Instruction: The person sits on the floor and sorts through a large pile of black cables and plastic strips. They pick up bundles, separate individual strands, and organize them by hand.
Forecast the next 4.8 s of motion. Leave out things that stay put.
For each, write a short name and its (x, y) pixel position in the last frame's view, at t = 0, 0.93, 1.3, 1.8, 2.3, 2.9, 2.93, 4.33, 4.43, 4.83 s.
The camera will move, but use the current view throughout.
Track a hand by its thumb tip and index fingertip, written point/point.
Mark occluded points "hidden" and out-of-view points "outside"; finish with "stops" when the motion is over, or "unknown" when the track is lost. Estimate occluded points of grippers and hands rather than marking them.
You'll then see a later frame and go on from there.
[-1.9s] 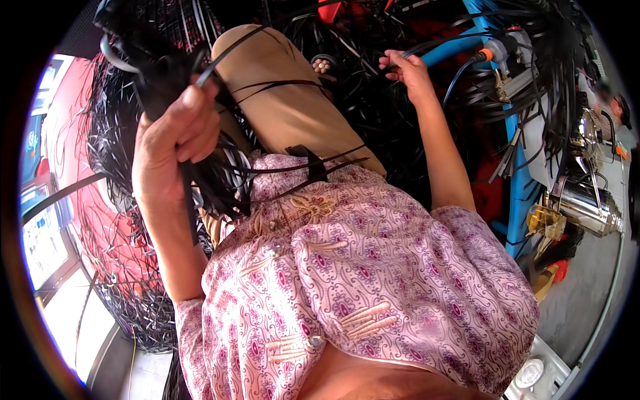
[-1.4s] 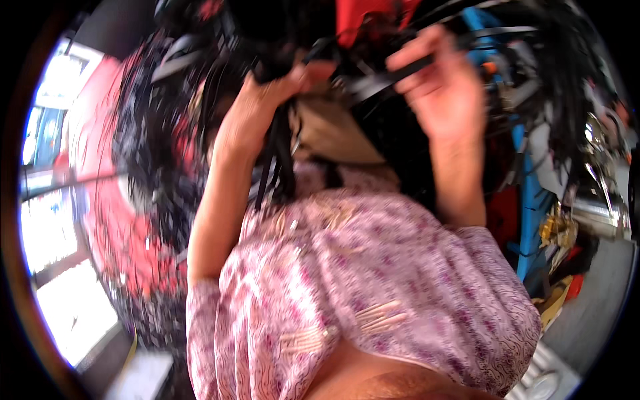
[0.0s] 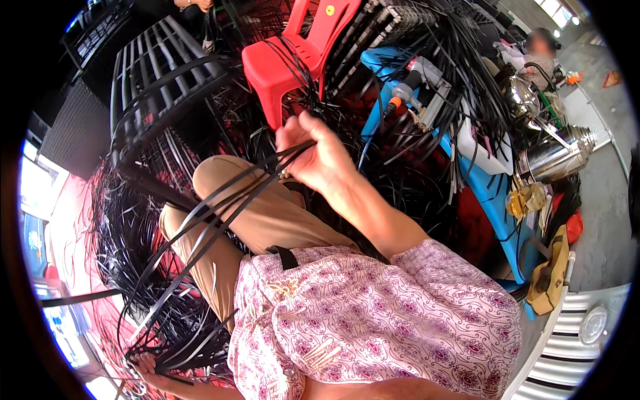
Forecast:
bundle of black plastic strips: (175, 345) (184, 340) (174, 312) (161, 301) (185, 300) (168, 357) (163, 357) (193, 352) (189, 354) (162, 334)
left hand: (125, 341)/(138, 337) (187, 363)/(205, 364) (177, 333)/(188, 330) (159, 322)/(173, 319) (169, 277)/(185, 285) (160, 361)/(173, 366) (158, 365)/(169, 368) (201, 366)/(214, 364) (193, 367)/(209, 367) (152, 327)/(167, 332)
right hand: (311, 110)/(302, 120) (106, 254)/(106, 229) (388, 40)/(394, 33) (339, 60)/(339, 66) (175, 213)/(179, 222) (212, 193)/(208, 196) (229, 174)/(225, 177) (161, 290)/(148, 278) (154, 289)/(139, 273) (189, 306)/(140, 314)

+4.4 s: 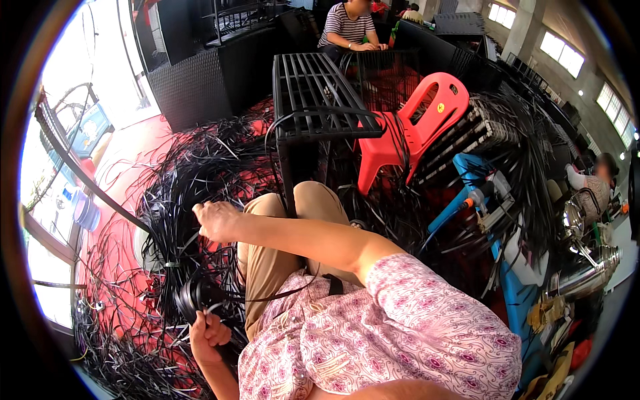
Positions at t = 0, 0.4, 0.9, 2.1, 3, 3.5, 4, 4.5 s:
bundle of black plastic strips: (200, 300) (202, 264) (236, 260) (304, 208) (342, 243) (342, 237) (342, 236) (350, 248)
left hand: (194, 312)/(209, 322) (198, 252)/(208, 265) (243, 239)/(254, 262) (285, 72)/(293, 69) (333, 221)/(329, 200) (339, 256)/(329, 239) (305, 272)/(297, 262) (309, 265)/(302, 234)
right hand: (207, 237)/(202, 216) (243, 262)/(201, 234) (246, 253)/(208, 224) (331, 209)/(328, 207) (377, 203)/(378, 206) (364, 202)/(361, 203) (383, 185)/(381, 184) (367, 196)/(365, 197)

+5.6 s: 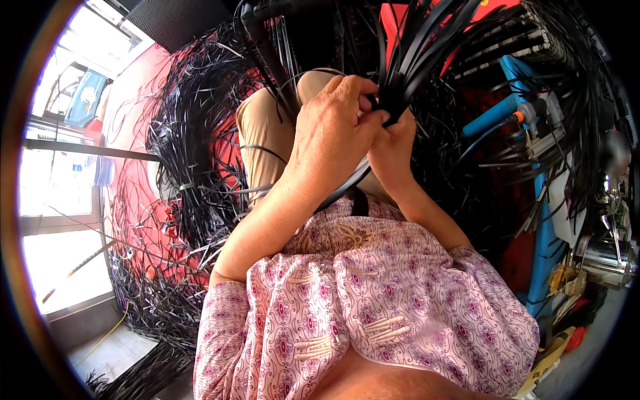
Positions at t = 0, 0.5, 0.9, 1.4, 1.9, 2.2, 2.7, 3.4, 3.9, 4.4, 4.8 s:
bundle of black plastic strips: (372, 140) (371, 137) (357, 156) (356, 143) (360, 157) (376, 153) (377, 160) (343, 158) (348, 161) (365, 150) (352, 142)
left hand: (376, 114)/(370, 94) (376, 91)/(381, 71) (387, 111)/(372, 92) (368, 101)/(355, 93) outside (394, 13)/(383, 26) (351, 30)/(362, 38) (90, 128)/(106, 102) (348, 134)/(355, 91) (345, 146)/(338, 104) (155, 244)/(128, 195)
right hand: (363, 106)/(361, 102) (354, 110)/(360, 93) (351, 117)/(354, 102) (348, 109)/(354, 102) (345, 107)/(346, 109) (398, 90)/(389, 95) (384, 109)/(380, 110) (375, 98)/(358, 103) (373, 106)/(344, 107) (408, 94)/(398, 109) (415, 62)/(398, 94)

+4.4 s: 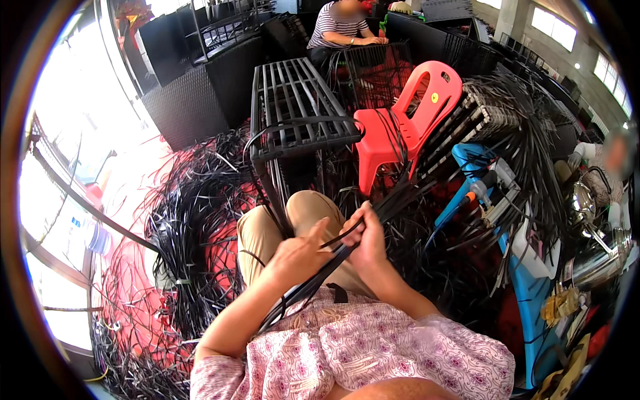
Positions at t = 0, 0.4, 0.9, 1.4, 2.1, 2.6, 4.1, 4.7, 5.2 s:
bundle of black plastic strips: (338, 255) (324, 249) (332, 258) (323, 236) (327, 221) (332, 234) (318, 261) (320, 264) (332, 251)
left hand: (323, 253)/(315, 221) (160, 317)/(140, 270) (333, 279)/(316, 228) (320, 259)/(318, 256) (321, 251)/(326, 262) (320, 206)/(320, 195) (321, 112)/(310, 122) (293, 114)/(283, 126) (285, 106)/(286, 110)
right hand: (367, 207)/(361, 220) (362, 186)/(353, 211) (345, 219)/(336, 237) (336, 193)/(333, 189) (345, 190)/(336, 168) (337, 186)/(334, 187) (319, 221)/(302, 208) (337, 212)/(333, 189) (359, 199)/(353, 202)

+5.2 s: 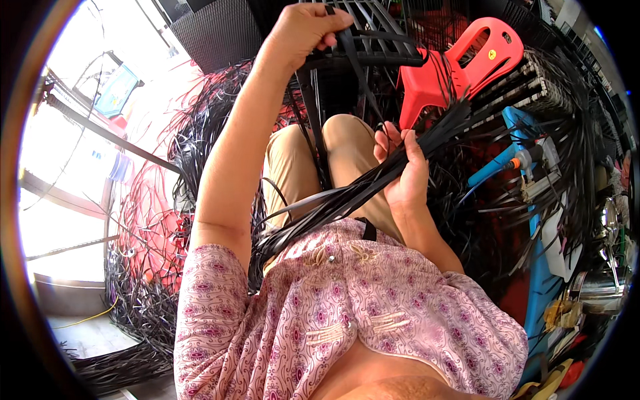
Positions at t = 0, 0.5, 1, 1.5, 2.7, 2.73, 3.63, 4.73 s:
bundle of black plastic strips: (372, 180) (366, 186) (362, 188) (362, 186) (357, 185) (357, 185) (351, 183) (350, 198)
left hand: (345, 17)/(345, 21) (397, 83)/(391, 84) (405, 100)/(402, 99) (401, 108)/(400, 103) (401, 13)/(396, 16) (393, 13)/(385, 18) (331, 26)/(331, 35) (236, 37)/(241, 37)
right hand: (411, 130)/(404, 131) (391, 128)/(385, 129) (381, 125)/(373, 128) (376, 124)/(372, 128) (348, 142)/(349, 151) (350, 140)/(350, 150) (403, 123)/(374, 135) (352, 194)/(338, 135)

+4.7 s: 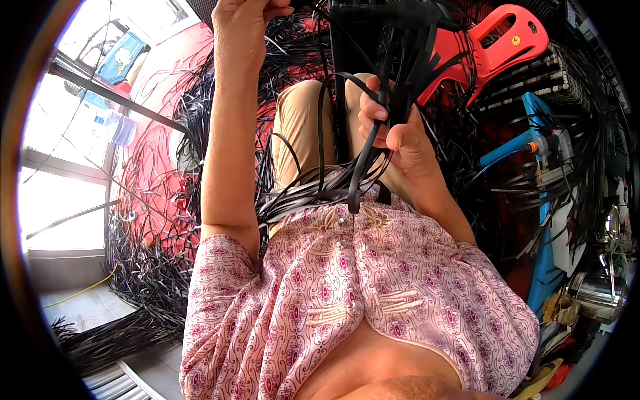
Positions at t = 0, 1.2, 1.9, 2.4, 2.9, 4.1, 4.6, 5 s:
bundle of black plastic strips: (378, 150) (361, 150) (357, 148) (349, 141) (345, 145) (345, 146) (354, 133) (359, 134)
left hand: outside (211, 61)/(217, 53) (138, 114)/(136, 122) (322, 103)/(322, 100) (297, 102)/(299, 98) (294, 90)/(295, 90) (331, 79)/(330, 77) (344, 87)/(338, 86)
right hand: (381, 145)/(369, 84) (394, 88)/(376, 91) (381, 84)/(369, 91) (370, 75)/(342, 78) (354, 108)/(325, 77) (337, 96)/(326, 103) (348, 89)/(340, 93) (364, 89)/(350, 96)

